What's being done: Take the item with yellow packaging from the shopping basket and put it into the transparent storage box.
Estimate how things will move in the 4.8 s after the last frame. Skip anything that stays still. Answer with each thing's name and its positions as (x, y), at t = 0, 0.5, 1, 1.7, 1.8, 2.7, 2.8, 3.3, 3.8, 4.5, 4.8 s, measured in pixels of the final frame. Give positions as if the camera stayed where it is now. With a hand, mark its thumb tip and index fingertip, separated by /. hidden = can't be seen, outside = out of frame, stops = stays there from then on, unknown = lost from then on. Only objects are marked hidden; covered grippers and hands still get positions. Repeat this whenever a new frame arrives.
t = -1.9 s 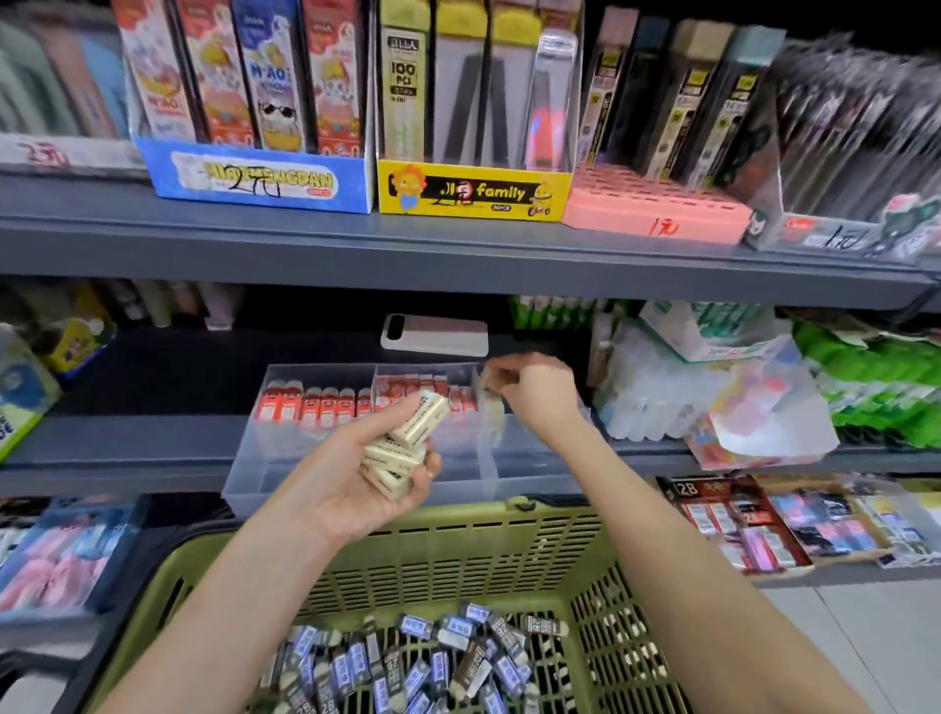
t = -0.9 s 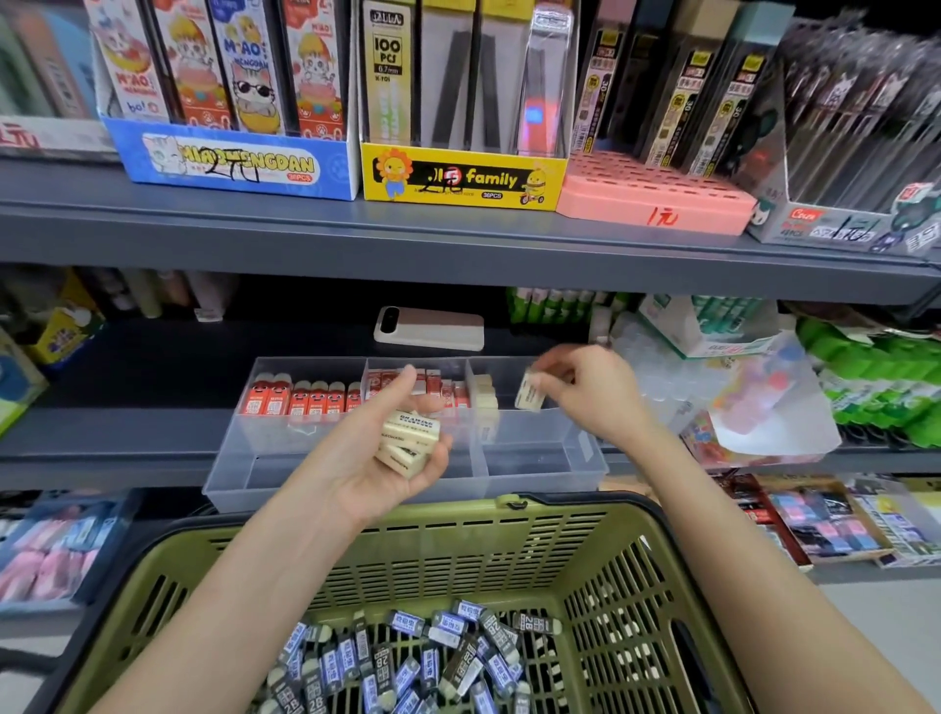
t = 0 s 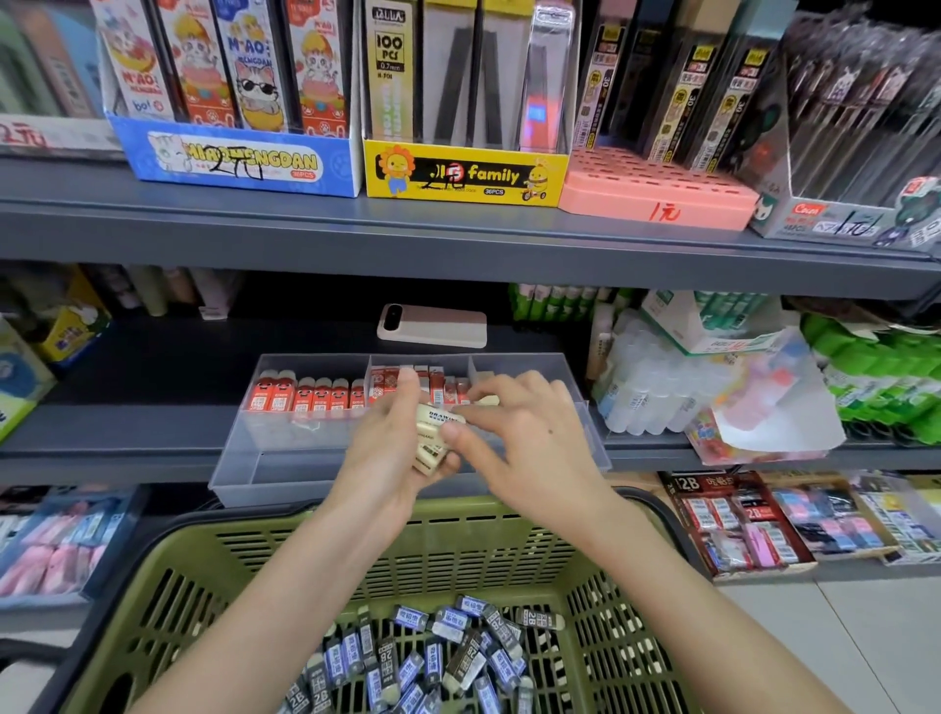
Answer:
bunch of yellow erasers: (429, 440) (423, 437) (413, 463) (422, 445) (432, 441) (532, 356) (539, 356) (510, 380) hidden hidden hidden
yellow eraser: (440, 418) (533, 374) (512, 380) hidden hidden hidden hidden hidden hidden hidden hidden
yellow eraser: hidden hidden (453, 413) (525, 364) (512, 377) hidden hidden hidden hidden hidden hidden
left hand: (410, 364)/(436, 393) (434, 417)/(439, 403) (450, 395)/(456, 387) (429, 433)/(440, 391) (436, 429)/(441, 392) (492, 380)/(482, 373) (482, 399)/(476, 399) (467, 454)/(456, 451) (402, 501)/(394, 494) outside/(423, 686) outside/(426, 688)
right hand: (440, 419)/(442, 409) (543, 363)/(537, 348) (515, 358)/(507, 366) (540, 365)/(524, 354) (520, 376)/(509, 373) (548, 351)/(546, 353) (553, 349)/(553, 344) (503, 368)/(497, 365) (481, 496)/(474, 481) outside outside

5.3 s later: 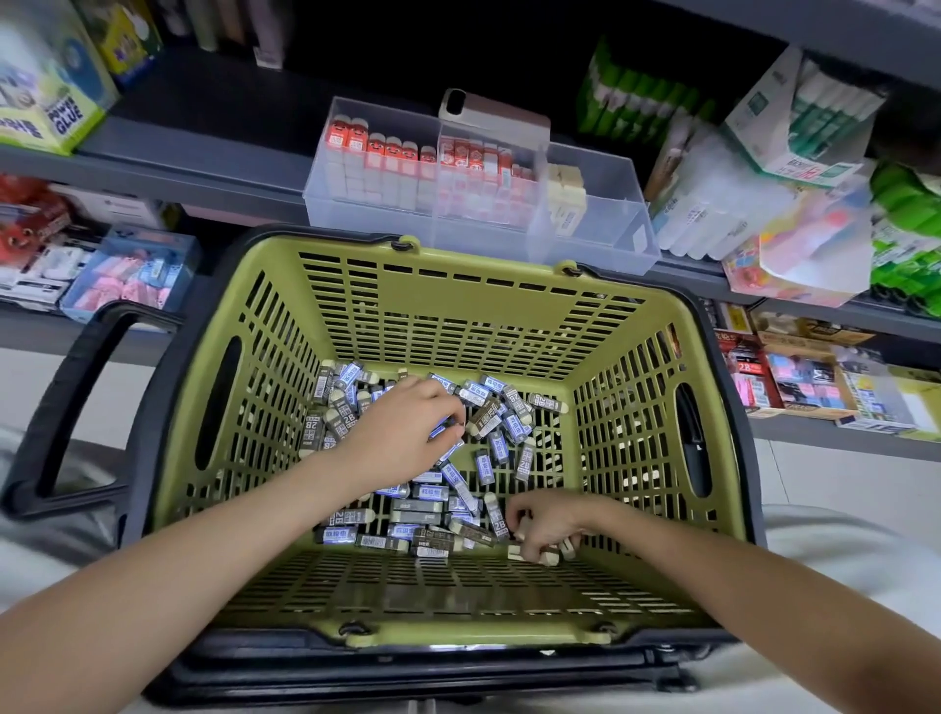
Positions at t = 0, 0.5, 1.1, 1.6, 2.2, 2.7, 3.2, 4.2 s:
handful of yellow erasers: (535, 552) (533, 541) (527, 523) (456, 427) (469, 358) (498, 313) (519, 219) (523, 192)
yellow eraser: hidden hidden hidden (477, 394) (551, 290) (554, 257) (658, 165) hidden
brown 2B eraser: hidden hidden hidden (515, 447) (519, 327) (533, 287) (565, 183) (563, 144)
left hand: (465, 421)/(464, 413) (462, 427)/(464, 425) (454, 433)/(459, 442) (476, 375)/(496, 401) (505, 314)/(519, 328) (547, 298)/(533, 308) (558, 190)/(557, 194) (559, 156)/(561, 164)
right hand: (531, 555)/(511, 530) (523, 545)/(511, 516) (514, 532)/(505, 510) (455, 408)/(445, 405) (550, 257)/(520, 278) (561, 231)/(525, 232) (631, 171)/(635, 168) (598, 146)/(582, 175)

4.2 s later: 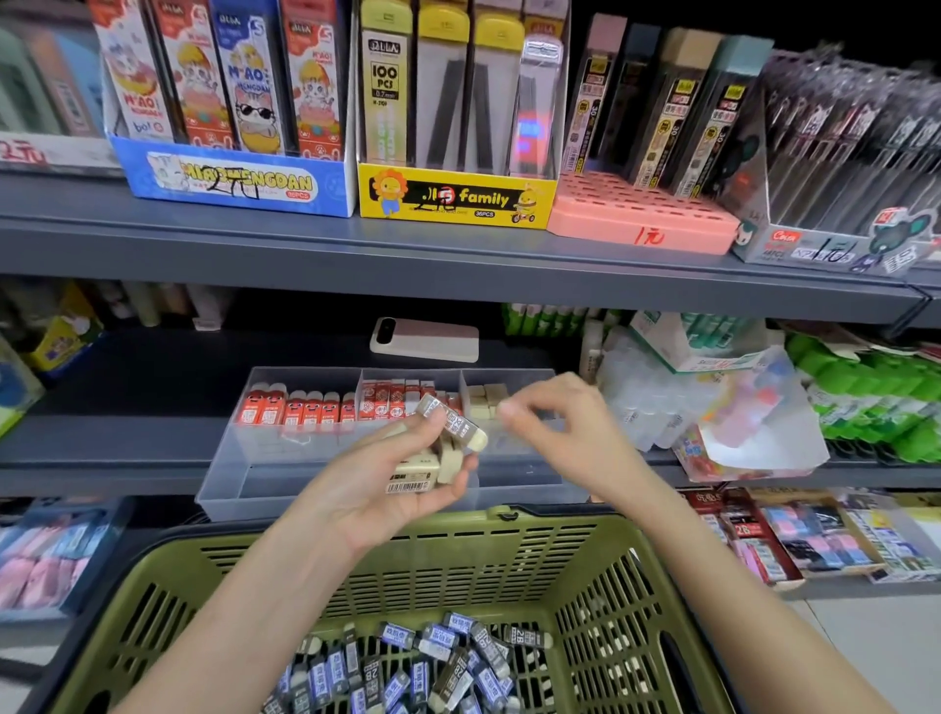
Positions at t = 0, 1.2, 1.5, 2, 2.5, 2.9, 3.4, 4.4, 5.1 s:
handful of yellow erasers: (423, 468) (77, 498) (105, 492) (210, 471) (362, 458) (379, 454) (409, 441) (410, 437) (535, 357)
yellow eraser: hidden (117, 470) (144, 462) (265, 431) (537, 387) (525, 411) hidden hidden hidden
brown 2B eraser: (453, 423) (249, 481) stops
left hand: (455, 426)/(460, 432) (92, 438)/(126, 439) (115, 431)/(155, 430) (237, 408)/(275, 412) (367, 402)/(405, 422) (381, 420)/(418, 415) (389, 410)/(441, 415) (417, 445)/(426, 429) (455, 435)/(460, 406)
right hand: (497, 402)/(493, 420) (253, 469)/(254, 467) (278, 471)/(273, 479) (250, 435)/(274, 461) (553, 380)/(544, 368) (523, 393)/(518, 401) (403, 461)/(420, 415) (525, 386)/(508, 388) (551, 357)/(546, 346)

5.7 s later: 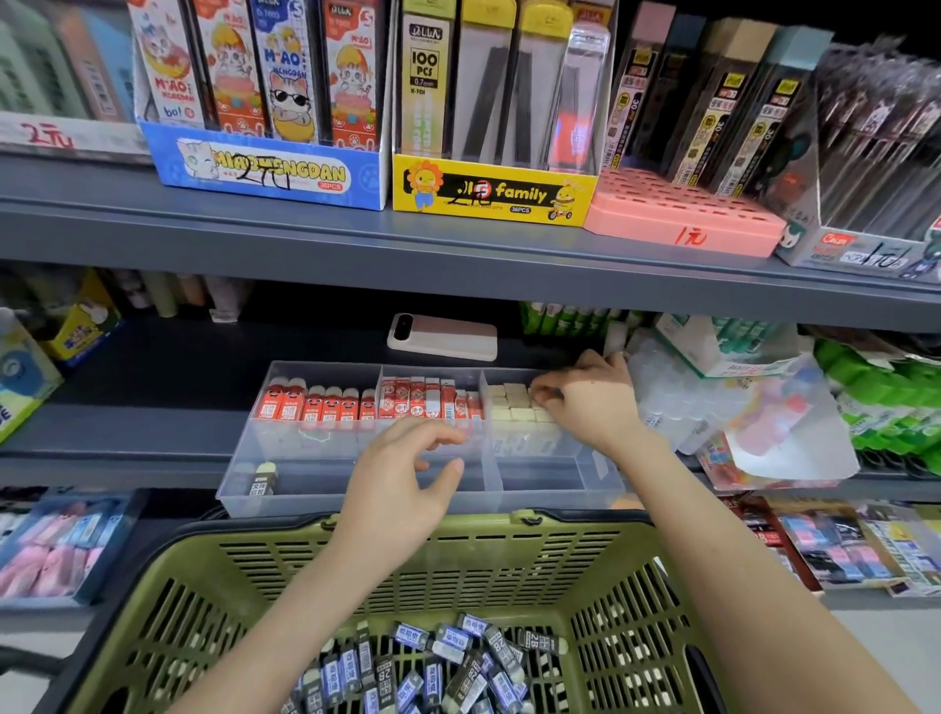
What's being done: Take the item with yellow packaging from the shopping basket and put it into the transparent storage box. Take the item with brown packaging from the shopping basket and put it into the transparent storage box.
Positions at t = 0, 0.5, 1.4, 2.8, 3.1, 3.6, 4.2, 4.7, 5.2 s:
bunch of brown 2B erasers: hidden hidden hidden outside outside outside outside outside (339, 620)
left hand: (462, 458)/(474, 437) (359, 572)/(377, 558) (351, 670)/(368, 660) (434, 697)/(434, 696) outside outside outside outside/(447, 690) (395, 608)/(393, 573)
right hand: (537, 381)/(532, 384) (488, 599)/(488, 592) (516, 649)/(536, 680) outside outside outside outside outside (391, 640)/(383, 601)

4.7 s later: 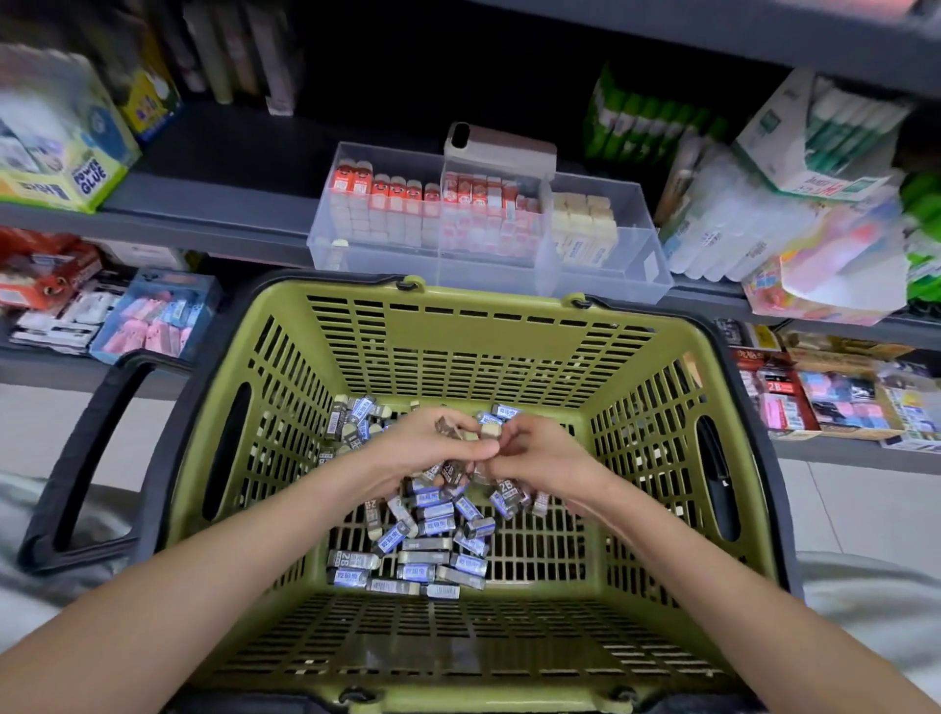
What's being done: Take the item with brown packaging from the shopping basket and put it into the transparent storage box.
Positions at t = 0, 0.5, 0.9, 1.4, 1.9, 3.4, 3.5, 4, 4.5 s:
bunch of brown 2B erasers: (457, 445) (422, 341) (258, 166) (261, 182) (277, 193) (275, 206) (275, 207) (268, 213) (270, 214)
brown 2B eraser: hidden (466, 372) (370, 224) (356, 256) (338, 241) stops
brown 2B eraser: hidden hidden hidden (275, 157) (318, 198) (363, 249) stops
brown 2B eraser: hidden hidden hidden hidden hidden (298, 156) (322, 159) (381, 233) (389, 241)
left hand: (505, 446)/(493, 433) (473, 326)/(463, 321) (245, 106)/(254, 124) (268, 133)/(275, 145) (321, 173)/(316, 172) (292, 149)/(312, 162) (289, 147)/(306, 166) (271, 153)/(286, 169) (274, 155)/(286, 170)
right hand: (479, 476)/(489, 455) (463, 362)/(455, 337) (373, 205)/(374, 199) (363, 260)/(369, 252) (303, 152)/(299, 157) (301, 188)/(275, 129) (324, 189)/(304, 147) (380, 221)/(378, 208) (389, 226)/(390, 223)

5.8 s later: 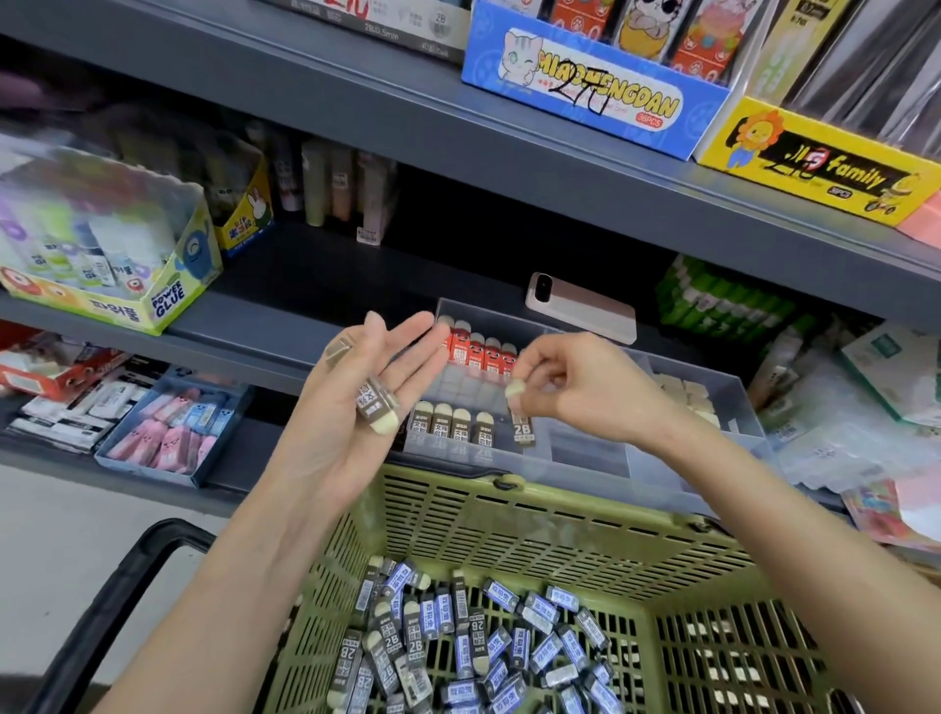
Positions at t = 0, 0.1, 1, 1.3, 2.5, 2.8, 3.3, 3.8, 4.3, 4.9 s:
bunch of brown 2B erasers: (369, 395) (372, 398) (406, 407) (410, 394) (405, 367) (406, 368) (411, 368) (436, 378) (434, 408) (462, 407)
brown 2B eraser: (520, 414) (514, 431) (517, 440) (518, 442) (518, 442) (518, 442) (518, 442) hidden hidden hidden
brown 2B eraser: hidden hidden (416, 423) (518, 359) (503, 429) (504, 433) (502, 435) hidden hidden hidden
left hand: (380, 318)/(397, 340) (389, 321)/(404, 343) (370, 324)/(415, 371) (391, 326)/(414, 371) (416, 347)/(433, 352) (412, 348)/(430, 352) (418, 351)/(436, 352) (443, 358)/(439, 349) (387, 365)/(414, 356) (406, 379)/(432, 359)
right hand: (502, 404)/(513, 392) (496, 417)/(508, 410) (413, 413)/(417, 403) (517, 335)/(518, 331) (490, 408)/(499, 421) (500, 402)/(493, 383) (495, 405)/(486, 405) (436, 409)/(443, 379) (432, 394)/(436, 384) (453, 402)/(449, 386)

